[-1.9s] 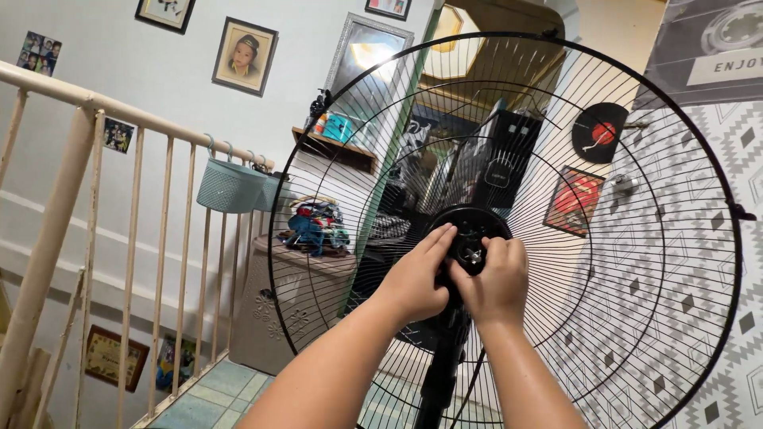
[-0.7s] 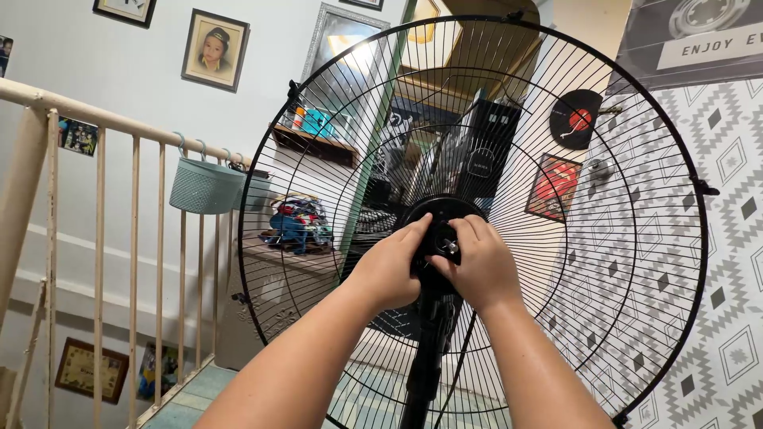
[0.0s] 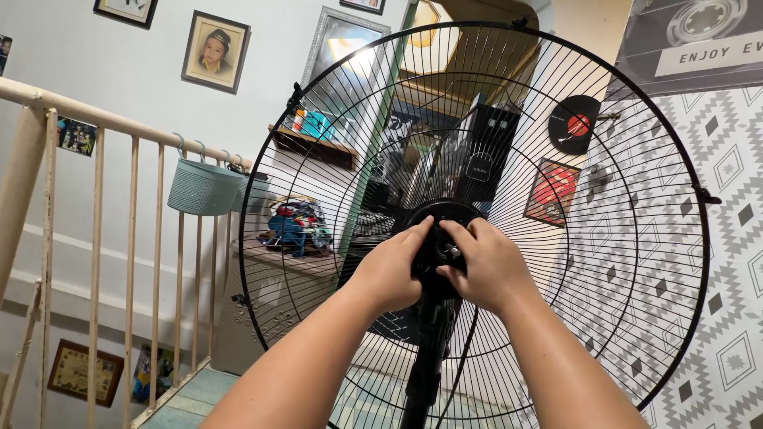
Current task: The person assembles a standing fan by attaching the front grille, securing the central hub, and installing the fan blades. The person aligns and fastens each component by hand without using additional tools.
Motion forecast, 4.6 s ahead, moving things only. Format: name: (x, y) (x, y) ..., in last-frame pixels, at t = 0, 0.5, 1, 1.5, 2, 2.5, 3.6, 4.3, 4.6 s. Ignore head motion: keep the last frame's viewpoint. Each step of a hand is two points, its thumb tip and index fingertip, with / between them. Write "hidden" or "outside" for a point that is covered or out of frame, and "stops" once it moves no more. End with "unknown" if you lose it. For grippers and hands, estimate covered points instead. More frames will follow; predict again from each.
right hand: (442, 271)/(447, 221) (440, 267)/(454, 222) (434, 263)/(459, 231) (441, 272)/(444, 218) (447, 270)/(446, 214) (441, 268)/(455, 224) (439, 266)/(453, 224) (428, 258)/(460, 239) (429, 257)/(462, 240)

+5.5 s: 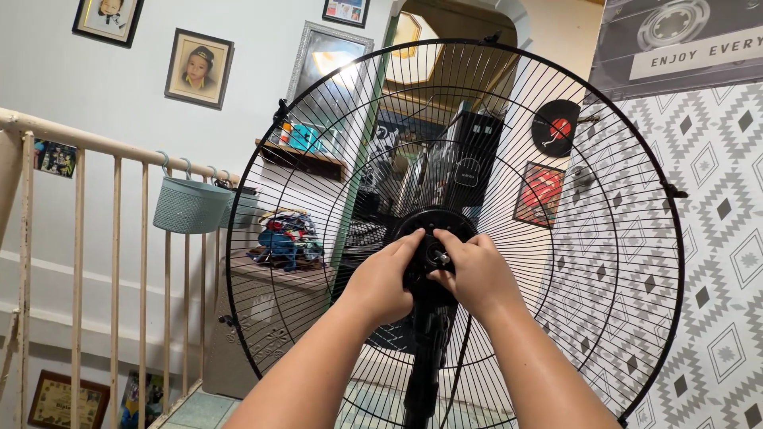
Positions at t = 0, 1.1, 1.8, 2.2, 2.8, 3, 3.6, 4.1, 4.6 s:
right hand: (432, 277)/(438, 231) (437, 278)/(444, 230) (432, 275)/(436, 231) (426, 268)/(449, 238) (437, 275)/(436, 232) (433, 273)/(440, 235) (446, 259)/(446, 233) (441, 275)/(440, 222) (428, 268)/(438, 233)

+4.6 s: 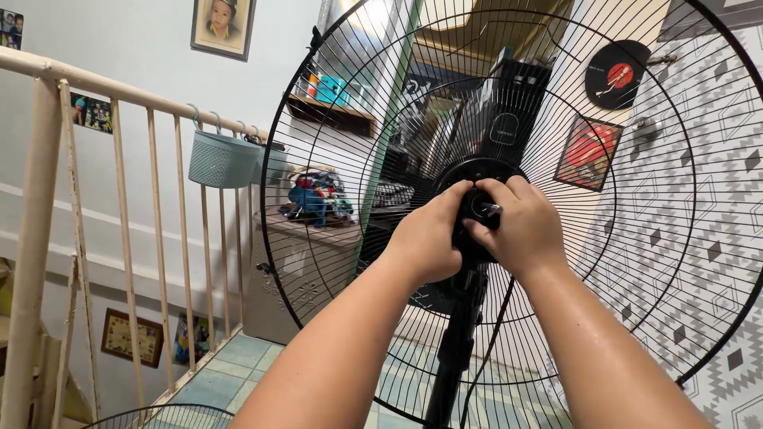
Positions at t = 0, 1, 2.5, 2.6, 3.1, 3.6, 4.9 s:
black plastic grille lock nut: (484, 207) (498, 225) (490, 226) (490, 226) (503, 232) (514, 228) (511, 232)
left hand: (452, 246)/(464, 180) (457, 250)/(474, 186) (450, 258)/(469, 194) (450, 260)/(468, 196) (465, 263)/(485, 199) (477, 268)/(500, 211) (471, 268)/(493, 212)
right hand: (471, 224)/(484, 186) (488, 210)/(488, 213) (499, 245)/(489, 223) (497, 241)/(489, 223) (491, 242)/(504, 225) (497, 245)/(515, 227) (491, 240)/(505, 226)

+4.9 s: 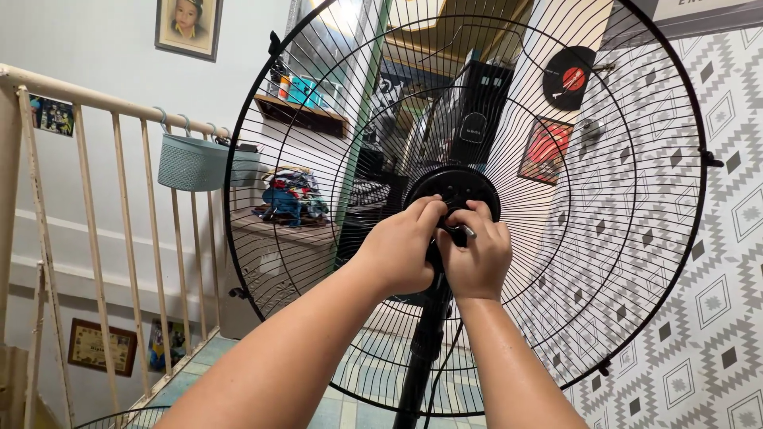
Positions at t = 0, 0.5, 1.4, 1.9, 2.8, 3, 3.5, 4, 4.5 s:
left hand: (421, 259)/(439, 210) (421, 253)/(433, 201) (413, 264)/(432, 211) (374, 291)/(402, 230) outside/(102, 389) outside/(62, 417) outside outside outside
right hand: (441, 234)/(452, 221) (434, 231)/(449, 218) (432, 232)/(450, 215) (437, 283)/(466, 225) outside/(286, 391) outside/(245, 407) outside outside outside

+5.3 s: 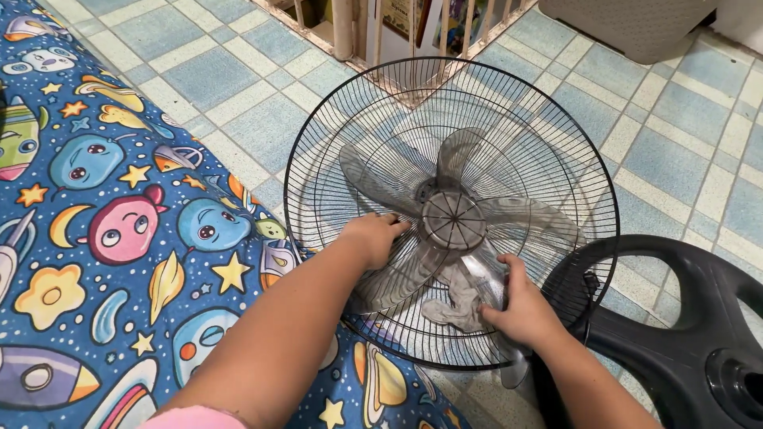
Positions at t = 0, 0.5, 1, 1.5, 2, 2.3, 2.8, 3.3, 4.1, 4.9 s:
translucent five-blade fan propeller: (452, 220) (455, 219) (476, 211) (511, 220) (614, 280) outside hidden hidden hidden hidden
black blade cap knob: hidden hidden (419, 220) (454, 244) (516, 330) outside outside hidden hidden hidden
left hand: (377, 251)/(407, 223) (375, 253)/(396, 230) (419, 240)/(427, 215) (453, 264)/(457, 231) (494, 355)/(513, 283) outside/(594, 359) outside outside unknown
right hand: (481, 309)/(501, 255) (483, 308)/(508, 270) (490, 309)/(523, 273) (528, 338)/(563, 299) outside/(671, 395) outside unknown

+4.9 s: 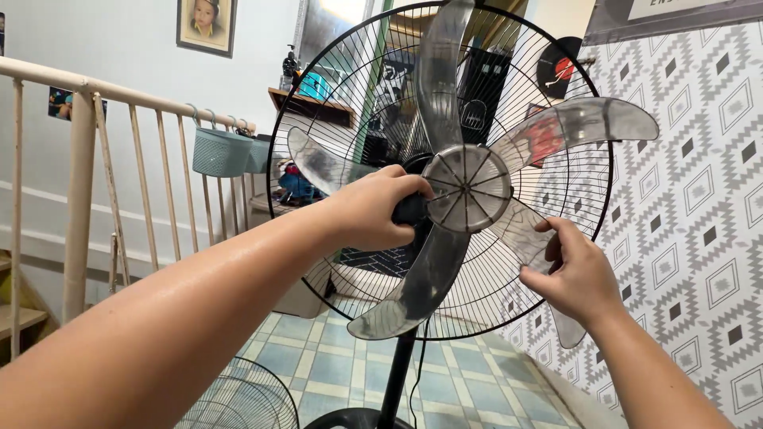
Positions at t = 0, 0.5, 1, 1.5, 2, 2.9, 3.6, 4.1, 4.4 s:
translucent five-blade fan propeller: (466, 188) (460, 200) (470, 200) (456, 212) (460, 212) (449, 206) stops
black blade cap knob: (410, 210) (421, 215) (428, 219) hidden hidden hidden hidden hidden hidden
left hand: (407, 234)/(428, 196) (420, 237)/(433, 200) (435, 237)/(440, 210) (444, 239)/(458, 201) (447, 241)/(460, 206) (436, 235)/(448, 199) (437, 238)/(449, 206) (426, 233)/(443, 203) (426, 235)/(442, 207)
right hand: (524, 271)/(540, 230) (503, 282)/(521, 250) (503, 283)/(524, 253) (483, 288)/(501, 263) (484, 287)/(503, 262) (475, 279)/(495, 255) (477, 286)/(495, 263) (472, 279)/(490, 255) (472, 280)/(491, 258)

